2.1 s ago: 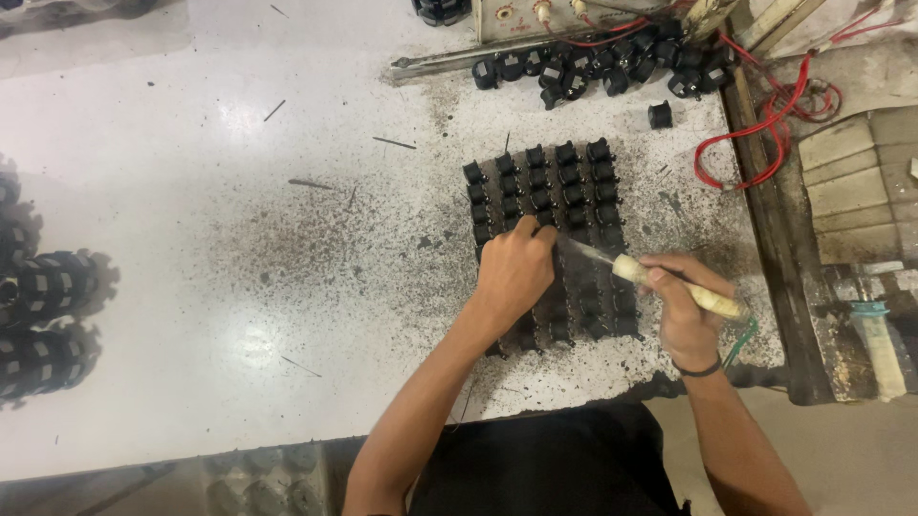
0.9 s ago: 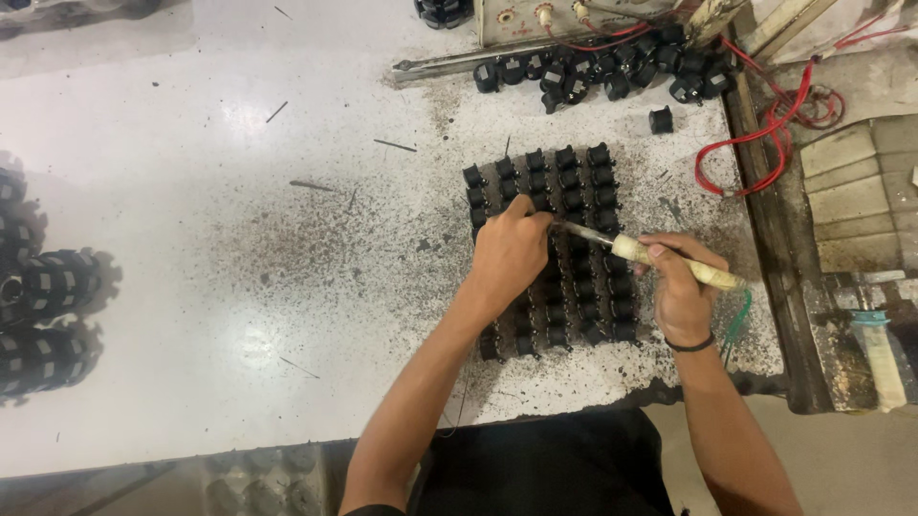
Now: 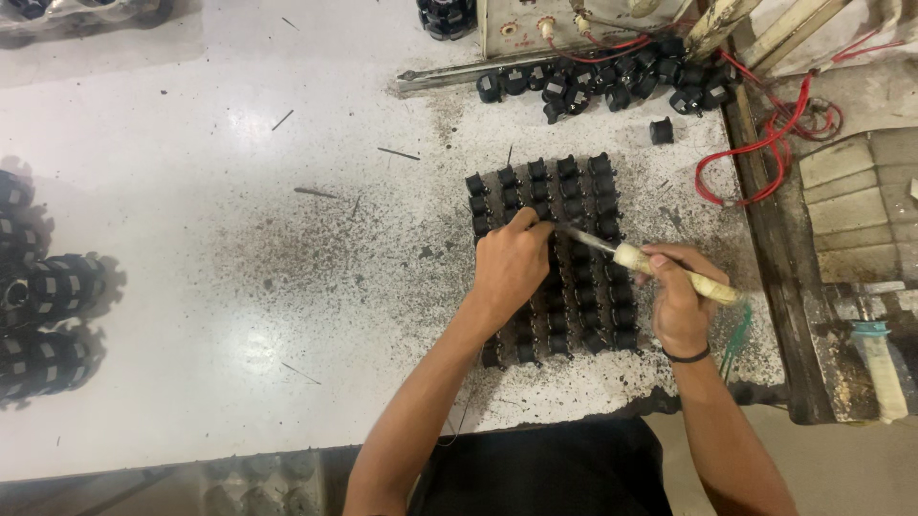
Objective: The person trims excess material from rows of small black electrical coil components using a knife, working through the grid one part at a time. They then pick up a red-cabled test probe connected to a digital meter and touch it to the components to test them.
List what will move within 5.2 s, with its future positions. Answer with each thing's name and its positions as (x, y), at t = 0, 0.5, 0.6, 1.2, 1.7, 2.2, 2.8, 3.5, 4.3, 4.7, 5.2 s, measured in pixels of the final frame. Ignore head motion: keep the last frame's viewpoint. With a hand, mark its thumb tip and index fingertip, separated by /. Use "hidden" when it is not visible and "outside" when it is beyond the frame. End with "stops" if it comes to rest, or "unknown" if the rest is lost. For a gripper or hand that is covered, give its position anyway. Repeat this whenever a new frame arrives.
soldering iron with cream handle: (643, 264) (670, 252) (662, 250) (636, 244) (643, 237) (646, 238) (641, 240) (639, 222) (637, 223) (639, 222) (658, 210)
thin solder wire: (465, 404) (468, 402) (463, 404) (456, 398) (462, 399) (464, 395) (462, 394) (462, 340) (459, 385) (465, 378) (477, 359)
left hand: (540, 240)/(547, 231) (538, 240)/(543, 232) (537, 237)/(547, 226) (529, 222)/(539, 209) (540, 213)/(549, 208) (540, 219)/(545, 213) (537, 216)/(542, 207) (526, 161)/(546, 138) (536, 201)/(545, 192) (536, 203)/(544, 196) (540, 191)/(542, 182)
right hand: (659, 259)/(648, 251) (685, 249)/(674, 242) (675, 243)/(666, 239) (646, 239)/(638, 230) (658, 232)/(647, 225) (663, 232)/(655, 226) (654, 235)/(643, 229) (648, 216)/(640, 208) (649, 217)/(638, 210) (650, 216)/(642, 208) (668, 203)/(659, 196)

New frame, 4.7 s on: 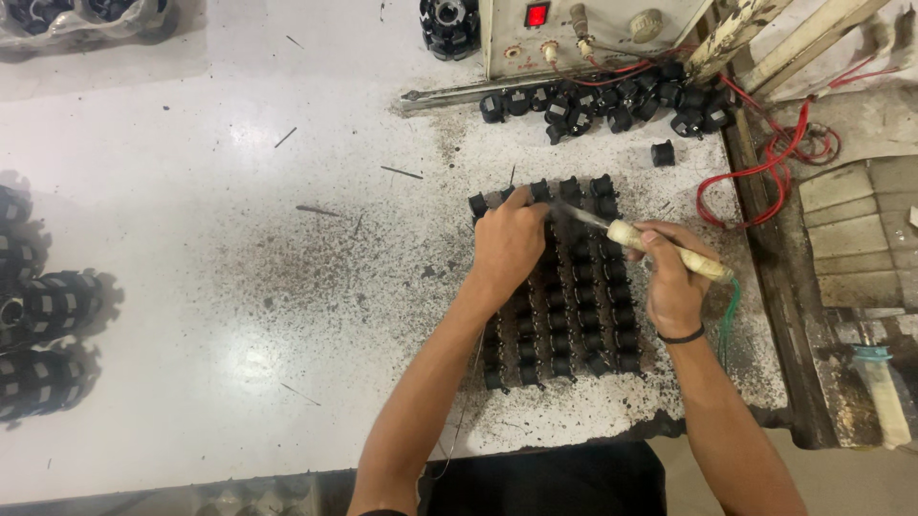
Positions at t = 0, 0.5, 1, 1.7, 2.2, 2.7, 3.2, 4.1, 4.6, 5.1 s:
soldering iron with cream handle: (640, 241) (658, 229) (631, 221) (632, 219) (631, 217) (672, 218) (657, 220) (664, 213) (665, 214) (667, 236)
thin solder wire: (465, 396) (478, 377) (458, 375) (456, 389) (457, 387) (461, 383) (461, 394) (469, 385) (463, 391) (464, 398)
left hand: (537, 220)/(545, 214) (541, 209)/(543, 200) (525, 187)/(539, 173) (528, 200)/(529, 201) (529, 194)/(534, 192) (543, 182)/(553, 174) (551, 195)/(563, 187) (556, 192)/(560, 195) (556, 191)/(556, 187) (556, 212)/(564, 201)
right hand: (650, 235)/(642, 227) (669, 223)/(659, 216) (638, 215)/(630, 207) (642, 210)/(632, 205) (638, 210)/(628, 203) (686, 211)/(678, 205) (663, 212)/(657, 204) (676, 201)/(667, 198) (676, 204)/(669, 200) (675, 227)/(666, 219)

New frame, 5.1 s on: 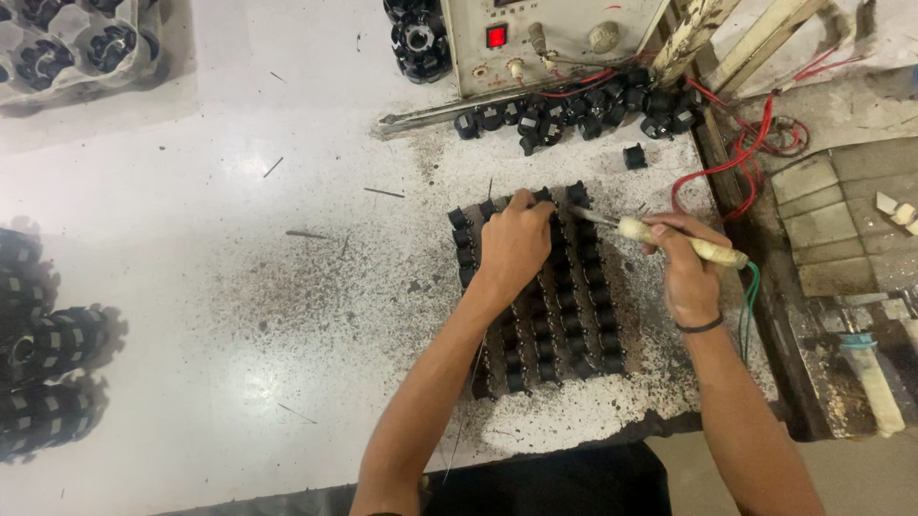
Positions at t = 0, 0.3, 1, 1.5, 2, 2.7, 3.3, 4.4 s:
soldering iron with cream handle: (653, 235) (650, 234) (660, 230) (666, 230) (656, 260) (657, 257) (657, 259) (667, 278)
thin solder wire: (463, 409) (461, 418) (460, 421) (458, 420) (457, 431) (457, 433) (454, 433) (445, 463)
left hand: (541, 219)/(549, 208) (546, 222)/(551, 215) (544, 220)/(552, 216) (546, 214)/(546, 203) (552, 238)/(557, 232) (550, 239)/(554, 237) (547, 240)/(549, 233) (555, 263)/(561, 254)
right hand: (659, 226)/(650, 218) (658, 224)/(647, 218) (670, 220)/(659, 216) (678, 222)/(667, 216) (662, 250)/(654, 243) (672, 249)/(662, 242) (662, 251)/(653, 244) (679, 271)/(666, 264)

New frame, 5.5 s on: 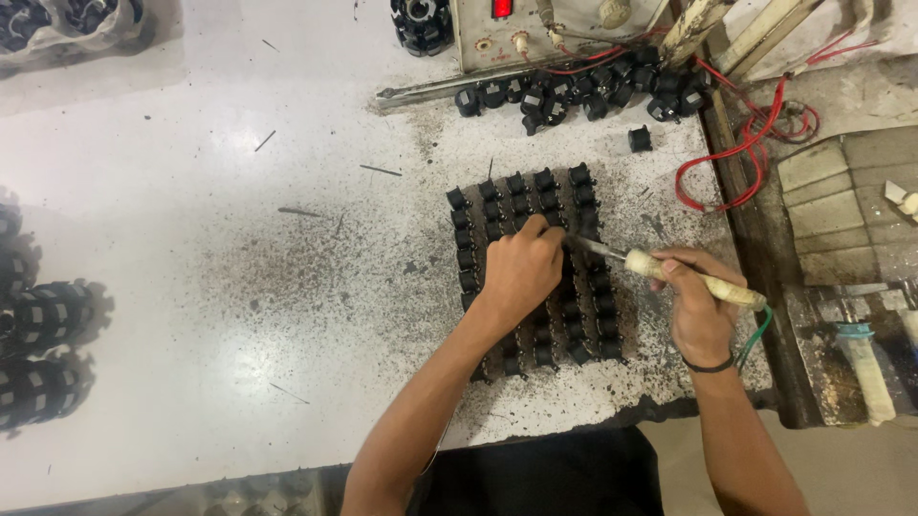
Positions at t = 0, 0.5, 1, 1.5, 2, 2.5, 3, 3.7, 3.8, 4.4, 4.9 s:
soldering iron with cream handle: (661, 271) (672, 265) (675, 299) (671, 294) (668, 299) (665, 300) (680, 327) (674, 324) (670, 325) (672, 328) (699, 329)
left hand: (553, 245)/(557, 238) (553, 244)/(555, 234) (550, 268)/(558, 254) (557, 270)/(562, 264) (559, 276)/(567, 262) (556, 269)/(560, 262) (563, 294)/(559, 284) (565, 295)/(567, 286) (559, 294)/(567, 285) (557, 291)/(563, 279) (560, 299)/(558, 290)
right hand: (671, 262)/(661, 254) (678, 259)/(668, 250) (678, 292)/(673, 280) (679, 283)/(669, 278) (677, 289)/(666, 281) (673, 291)/(665, 281) (691, 320)/(679, 307) (685, 315)/(675, 309) (683, 319)/(673, 311) (682, 324)/(673, 312) (712, 327)/(700, 316)

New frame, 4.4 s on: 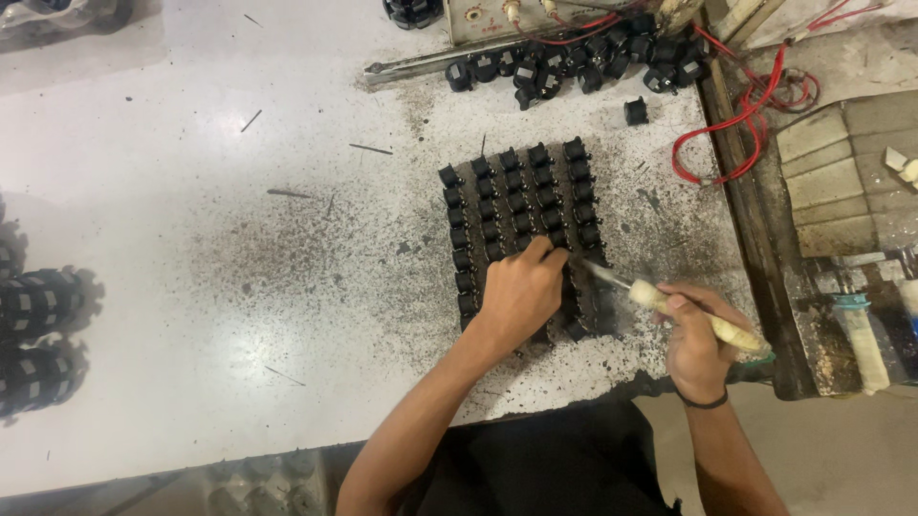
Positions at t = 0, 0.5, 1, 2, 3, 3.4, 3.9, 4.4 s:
soldering iron with cream handle: (668, 305) (695, 305) (670, 331) (679, 331) (677, 359) (676, 359) (684, 360) (711, 372)
left hand: (553, 271)/(559, 258) (556, 278)/(554, 269) (554, 295)/(564, 281) (555, 295)/(565, 279) (562, 321)/(567, 309) (562, 319)/(568, 305) (554, 322)/(564, 308) (574, 349)/(565, 336)
right hand: (679, 300)/(670, 289) (709, 303)/(697, 292) (681, 326)/(672, 313) (693, 328)/(681, 318) (690, 358)/(677, 343) (689, 355)/(676, 343) (695, 358)/(680, 345) (728, 371)/(711, 357)

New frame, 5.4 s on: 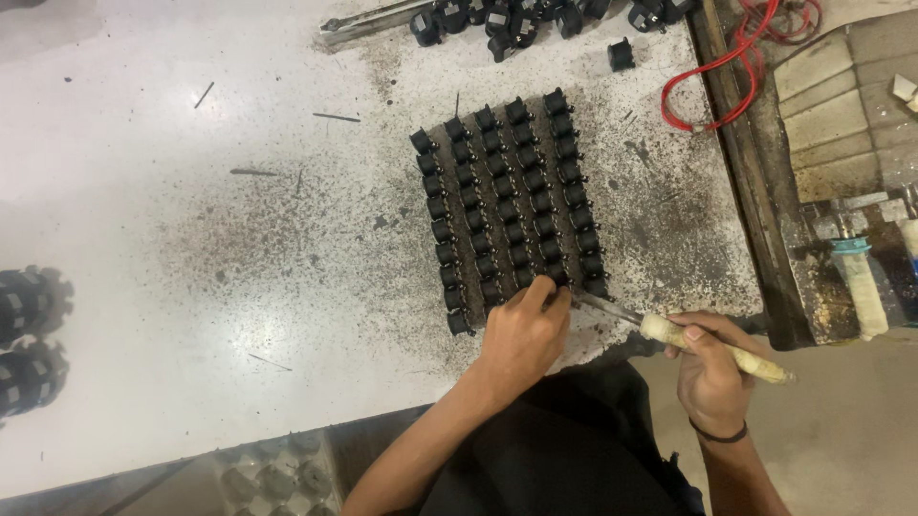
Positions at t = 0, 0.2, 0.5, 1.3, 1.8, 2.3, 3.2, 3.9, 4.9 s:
soldering iron with cream handle: (681, 338) (686, 341) (681, 344) (727, 334) (706, 343) (703, 345) (709, 346) (711, 320) (713, 311)
left hand: (561, 313)/(565, 293) (558, 309)/(564, 294) (555, 310)/(563, 294) (563, 301)/(582, 270) (582, 313)/(591, 294) (578, 313)/(590, 291) (580, 307)/(593, 287) (575, 288)/(591, 265) (580, 284)/(590, 265)
right hand: (698, 333)/(683, 319) (699, 340)/(686, 324) (693, 341)/(680, 323) (750, 336)/(734, 320) (725, 340)/(707, 327) (722, 342)/(705, 333) (726, 347)/(706, 332) (727, 318)/(711, 301) (730, 308)/(713, 299)

